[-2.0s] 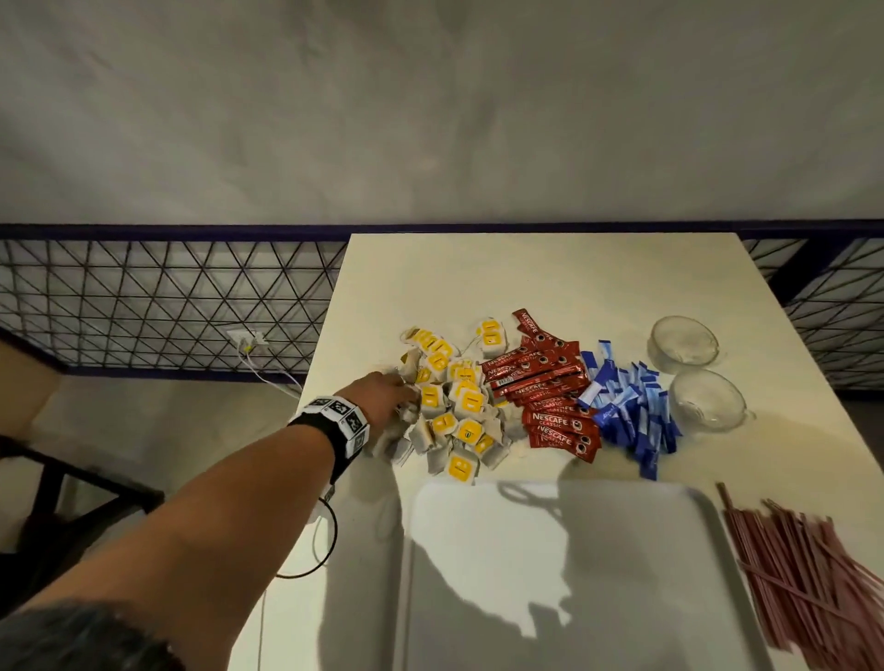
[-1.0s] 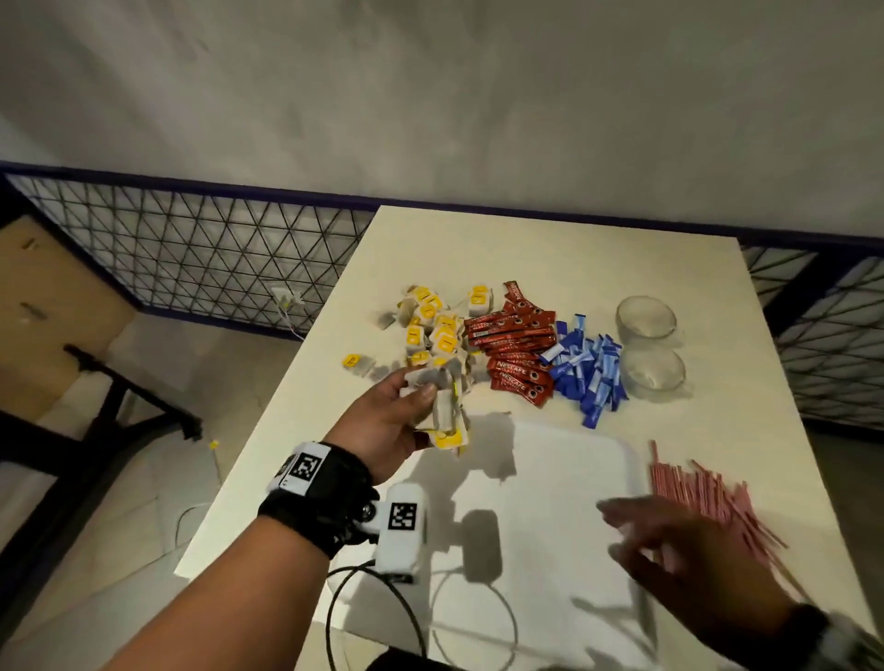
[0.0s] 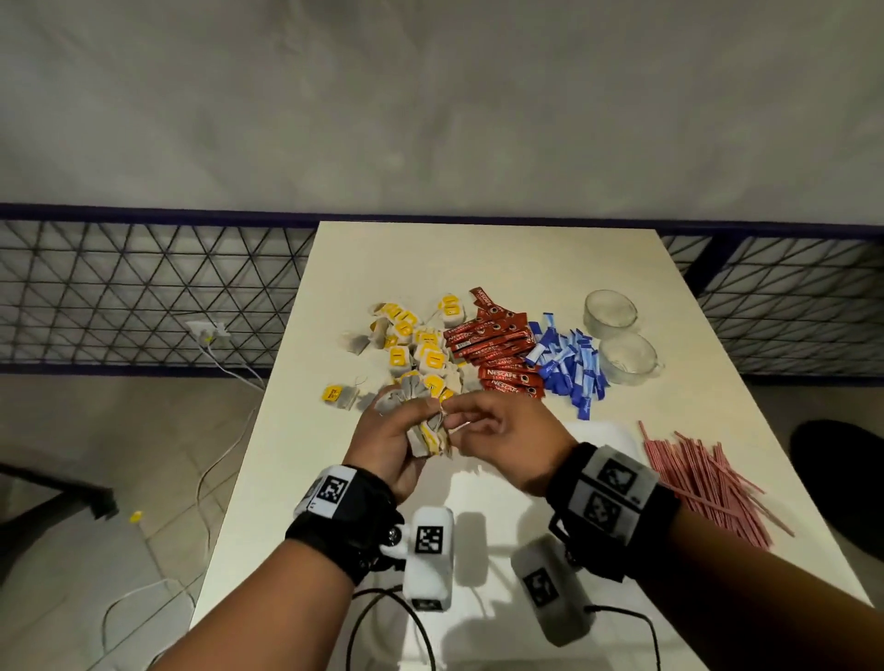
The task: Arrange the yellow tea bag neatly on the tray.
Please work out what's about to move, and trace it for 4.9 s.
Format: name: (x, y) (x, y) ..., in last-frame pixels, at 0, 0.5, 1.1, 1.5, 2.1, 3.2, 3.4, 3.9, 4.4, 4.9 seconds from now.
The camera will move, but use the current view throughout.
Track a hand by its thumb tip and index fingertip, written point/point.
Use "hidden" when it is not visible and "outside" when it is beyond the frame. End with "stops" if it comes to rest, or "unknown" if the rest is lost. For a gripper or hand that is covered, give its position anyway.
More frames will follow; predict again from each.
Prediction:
bunch of yellow-tagged tea bags: (418, 419) (436, 411) (442, 407) (492, 381) (358, 430) (358, 470) (358, 469) (353, 443) (356, 452) (357, 398)
yellow-tagged tea bag: hidden (472, 413) (511, 394) (503, 373) (446, 418) (398, 445) stops
yellow-tagged tea bag: hidden hidden hidden hidden hidden hidden hidden (369, 444) (403, 417) (396, 391)
left hand: (443, 407)/(445, 394) (458, 382)/(455, 361) (477, 392)/(456, 384) (537, 388)/(507, 377) (387, 430)/(369, 433) (363, 472)/(361, 469) (363, 470)/(364, 467) (350, 410)/(357, 422) (357, 415)/(359, 422) (399, 401)/(377, 386)
right hand: (446, 441)/(438, 415) (482, 409)/(490, 401) (523, 371)/(501, 369) (532, 369)/(527, 344) (454, 419)/(462, 415) (395, 435)/(407, 438) (397, 436)/(408, 437) (380, 452)/(381, 445) (405, 397)/(399, 400) (401, 394)/(407, 397)

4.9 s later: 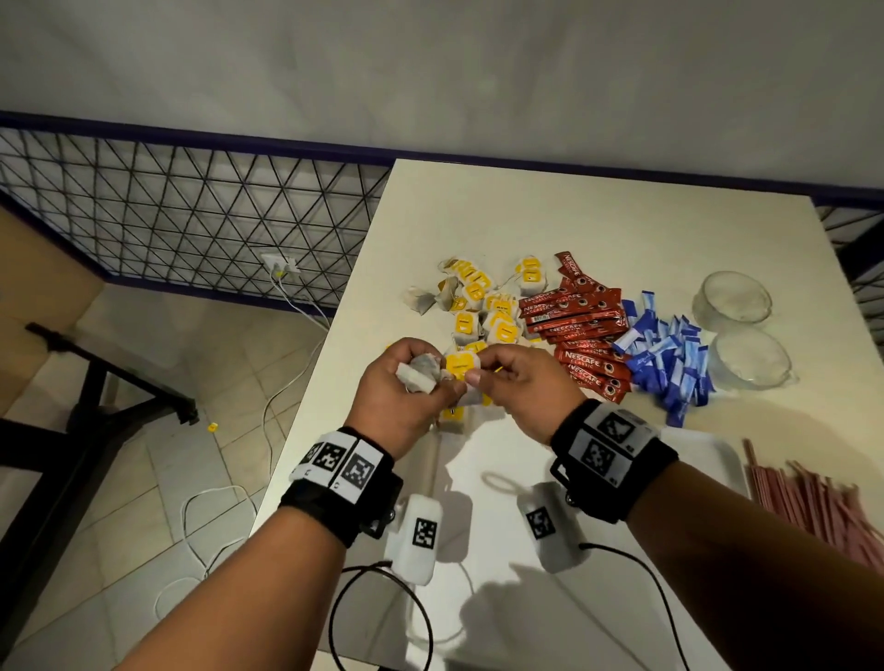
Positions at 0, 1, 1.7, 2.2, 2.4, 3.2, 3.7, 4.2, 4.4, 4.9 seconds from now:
bunch of yellow-tagged tea bags: (418, 374) (406, 441) (428, 409) (430, 402) (429, 395) (428, 394) (421, 402) (440, 418) (448, 407) (448, 409)
yellow-tagged tea bag: (463, 371) (481, 413) (479, 412) (480, 412) (478, 410) (480, 409) (479, 411) hidden hidden hidden
yellow-tagged tea bag: hidden hidden hidden hidden hidden hidden hidden hidden (470, 403) (486, 387)
left hand: (464, 384)/(442, 364) (425, 449)/(417, 444) (432, 404)/(430, 398) (437, 408)/(434, 398) (442, 405)/(438, 386) (441, 402)/(437, 384) (435, 404)/(428, 394) (429, 372)/(450, 392) (436, 364)/(466, 381) (454, 351)/(457, 366)
right hand: (467, 373)/(475, 379) (486, 410)/(493, 413) (476, 420)/(493, 416) (482, 416)/(493, 414) (489, 407)/(495, 415) (499, 371)/(495, 382) (484, 412)/(496, 415) (461, 417)/(464, 408) (463, 415)/(470, 396) (499, 391)/(506, 383)

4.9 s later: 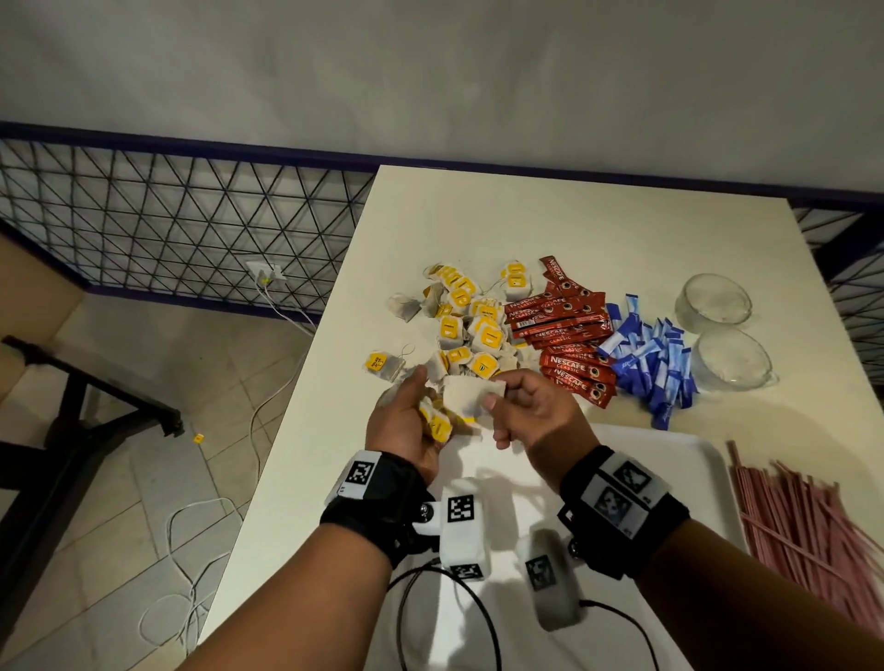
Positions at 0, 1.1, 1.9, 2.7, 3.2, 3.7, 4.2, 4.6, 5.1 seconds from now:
bunch of yellow-tagged tea bags: (432, 418) (447, 385) (402, 444) (392, 437) (405, 419) (404, 425) (392, 425) (380, 418) (382, 412)
yellow-tagged tea bag: (470, 396) (492, 382) (496, 420) (496, 418) hidden hidden hidden hidden hidden
yellow-tagged tea bag: hidden hidden hidden hidden (418, 438) (457, 432) (433, 414) (430, 412) (457, 414)
left hand: (438, 359)/(442, 374) (486, 393)/(467, 402) (429, 443)/(419, 451) (432, 440)/(413, 453) (396, 380)/(418, 393) (442, 435)/(440, 429) (437, 421)/(429, 422) (420, 407)/(420, 403) (414, 411)/(415, 417)
right hand: (483, 399)/(489, 391) (496, 394)/(499, 393) (498, 421)/(506, 422) (501, 397)/(517, 414) (423, 454)/(433, 443) (451, 427)/(448, 427) (437, 417)/(438, 416) (432, 421)/(438, 407) (458, 414)/(468, 423)

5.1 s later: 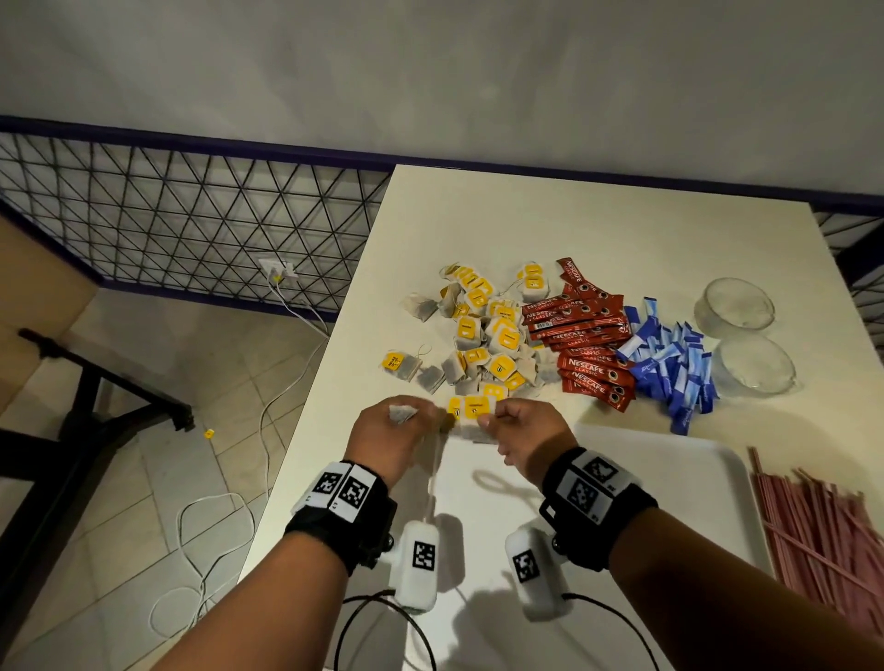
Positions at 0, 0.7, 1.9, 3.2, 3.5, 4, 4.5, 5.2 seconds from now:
bunch of yellow-tagged tea bags: (402, 412) (407, 449) (417, 420) (441, 421) (439, 415) (411, 443) (410, 449) (420, 443)
yellow-tagged tea bag: (477, 415) (452, 432) hidden hidden hidden (454, 428) stops
yellow-tagged tea bag: hidden hidden (428, 436) (491, 420) (490, 412) (488, 427) stops
left hand: (434, 412)/(435, 417) (429, 447)/(424, 457) (401, 393)/(444, 400) (478, 419)/(477, 415) (474, 412)/(474, 411) (432, 439)/(437, 448) (436, 446)/(435, 451) (413, 393)/(441, 421)
right hand: (477, 415)/(488, 424) (453, 432)/(466, 433) (436, 446)/(439, 425) (494, 424)/(491, 425) (492, 421)/(495, 407) (489, 429)/(501, 430) (477, 433)/(489, 439) (483, 415)/(498, 431)

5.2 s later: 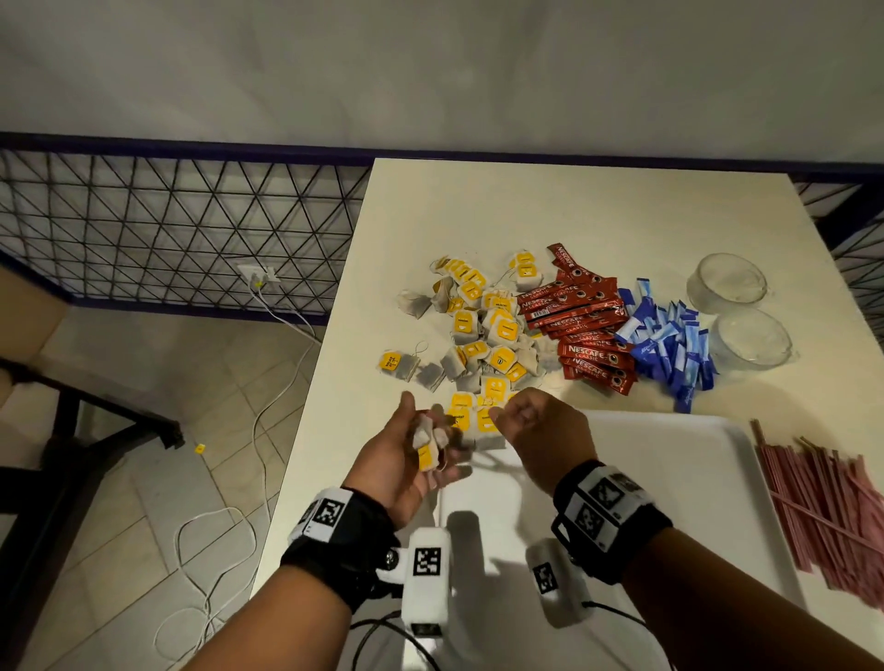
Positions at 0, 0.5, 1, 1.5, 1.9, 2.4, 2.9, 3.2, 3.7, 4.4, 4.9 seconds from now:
bunch of yellow-tagged tea bags: (428, 444) (475, 419) (492, 437) (479, 439) (471, 430) (440, 418) (412, 459) (412, 455) (434, 440) (433, 444) (446, 474)
yellow-tagged tea bag: hidden (482, 436) (509, 447) (517, 443) (512, 414) (526, 411) (520, 426) (518, 423) (519, 424) hidden hidden
left hand: (417, 393)/(448, 420) (457, 396)/(492, 396) (482, 390)/(517, 408) (519, 452)/(516, 442) (516, 419)/(512, 431) (469, 409)/(473, 411) (433, 454)/(438, 452) (437, 448)/(439, 446) (451, 429)/(440, 427) (385, 392)/(449, 415) (397, 407)/(442, 439)
right hand: (489, 410)/(506, 424) (482, 447)/(488, 418) (519, 435)/(517, 433) (512, 433)/(504, 414) (517, 418)/(516, 417) (527, 411)/(535, 413) (523, 423)/(532, 425) (521, 424)/(534, 423) (526, 418)/(534, 423) (448, 465)/(432, 439) (461, 453)/(462, 459)

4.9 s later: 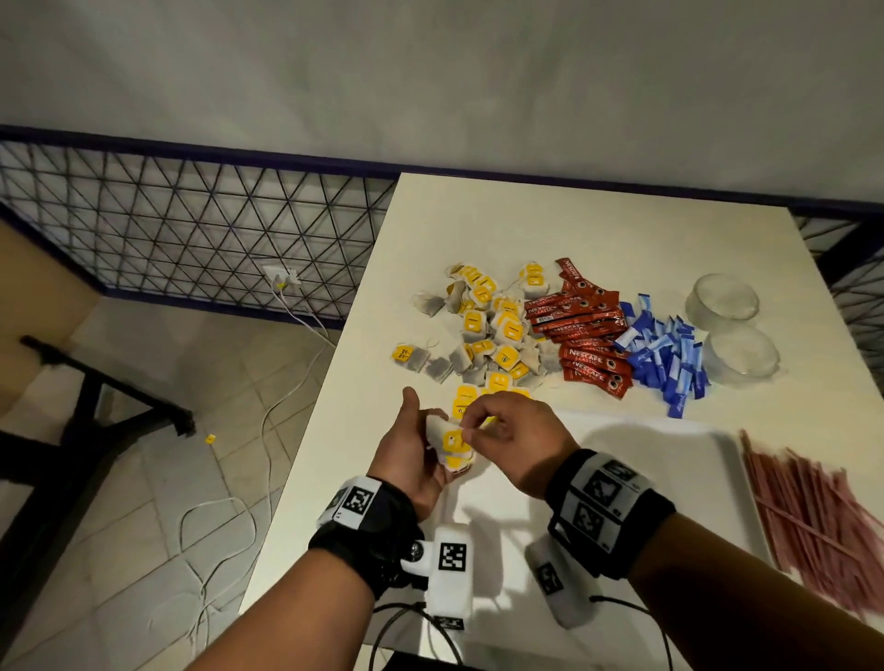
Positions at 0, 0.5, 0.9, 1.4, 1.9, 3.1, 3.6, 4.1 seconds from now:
yellow-tagged tea bag: (450, 437) (508, 459) (523, 441) (485, 436) (460, 430) hidden hidden (465, 428)
yellow-tagged tea bag: hidden hidden hidden hidden hidden (509, 436) (507, 413) (517, 408)
left hand: (409, 388)/(448, 419) (501, 448)/(489, 437) (529, 450)/(525, 459) (433, 453)/(428, 465) (436, 453)/(428, 458) (501, 436)/(501, 412) (508, 413)/(509, 418) (446, 407)/(443, 420)
right hand: (465, 430)/(465, 433) (496, 433)/(483, 429) (532, 436)/(539, 439) (496, 445)/(502, 436) (469, 427)/(474, 425) (509, 435)/(500, 430) (515, 412)/(524, 421) (526, 409)/(527, 408)

